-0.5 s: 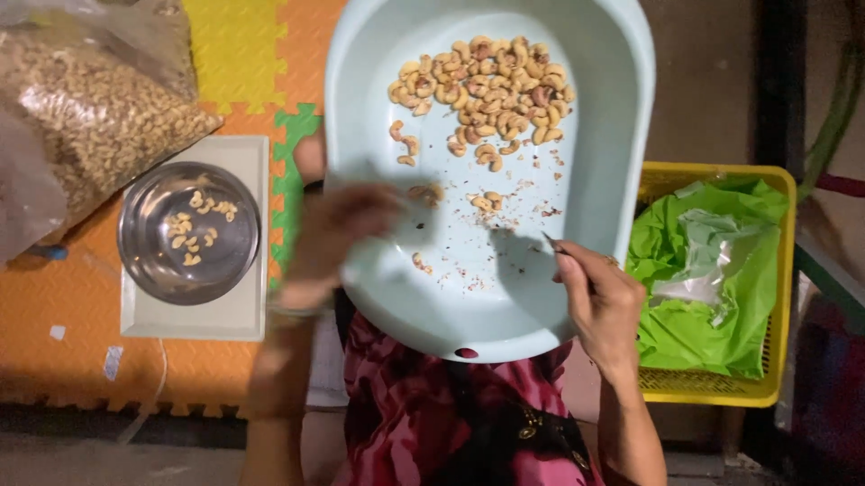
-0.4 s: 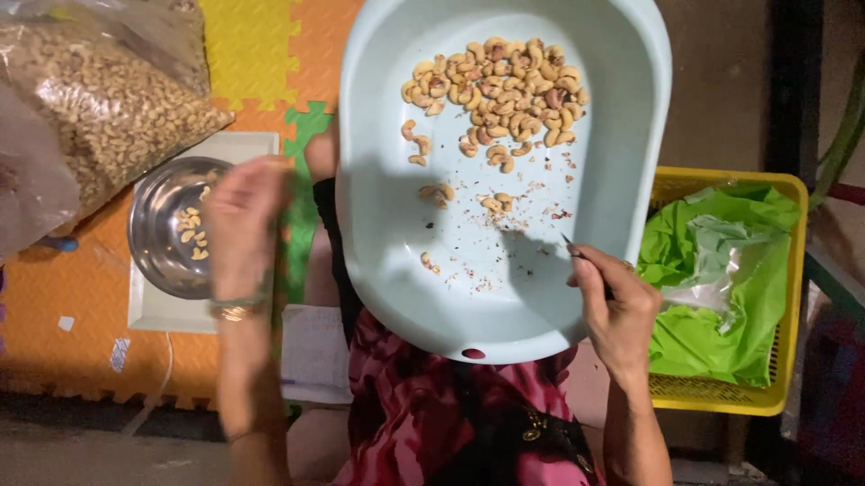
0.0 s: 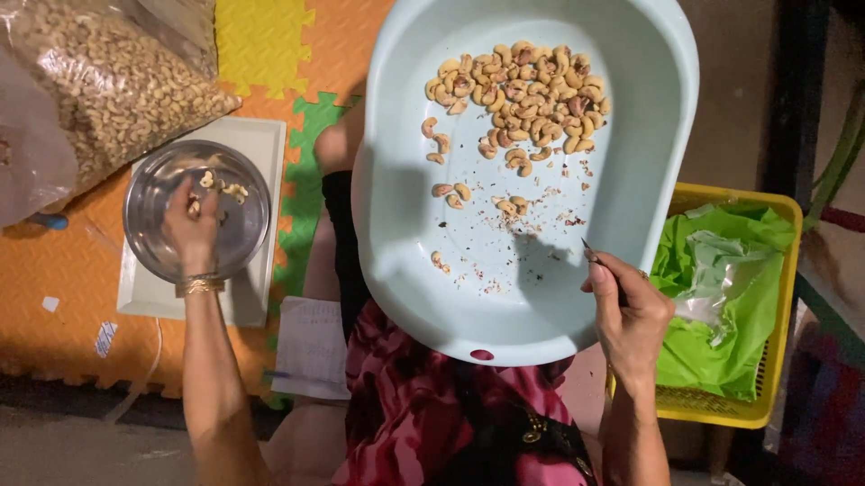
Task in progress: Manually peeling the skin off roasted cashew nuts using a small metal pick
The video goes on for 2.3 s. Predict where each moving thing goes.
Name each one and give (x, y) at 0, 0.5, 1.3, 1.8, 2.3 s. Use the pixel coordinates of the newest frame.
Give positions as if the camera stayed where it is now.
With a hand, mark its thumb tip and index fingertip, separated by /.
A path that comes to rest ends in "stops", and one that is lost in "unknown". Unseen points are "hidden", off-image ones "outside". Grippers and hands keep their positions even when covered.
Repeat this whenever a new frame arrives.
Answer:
small metal pick: (592, 255) (585, 255) (555, 259) stops
cashew nut with skin bits: (462, 192) (486, 205) (538, 237) stops
left hand: (215, 195)/(189, 180) (461, 196)/(464, 195) (530, 251)/(547, 224) (537, 257)/(549, 229) (539, 260)/(541, 234)
right hand: (599, 267)/(589, 257) (593, 269)/(587, 258) (565, 273)/(555, 261) (559, 275)/(552, 261) (557, 270)/(554, 257)

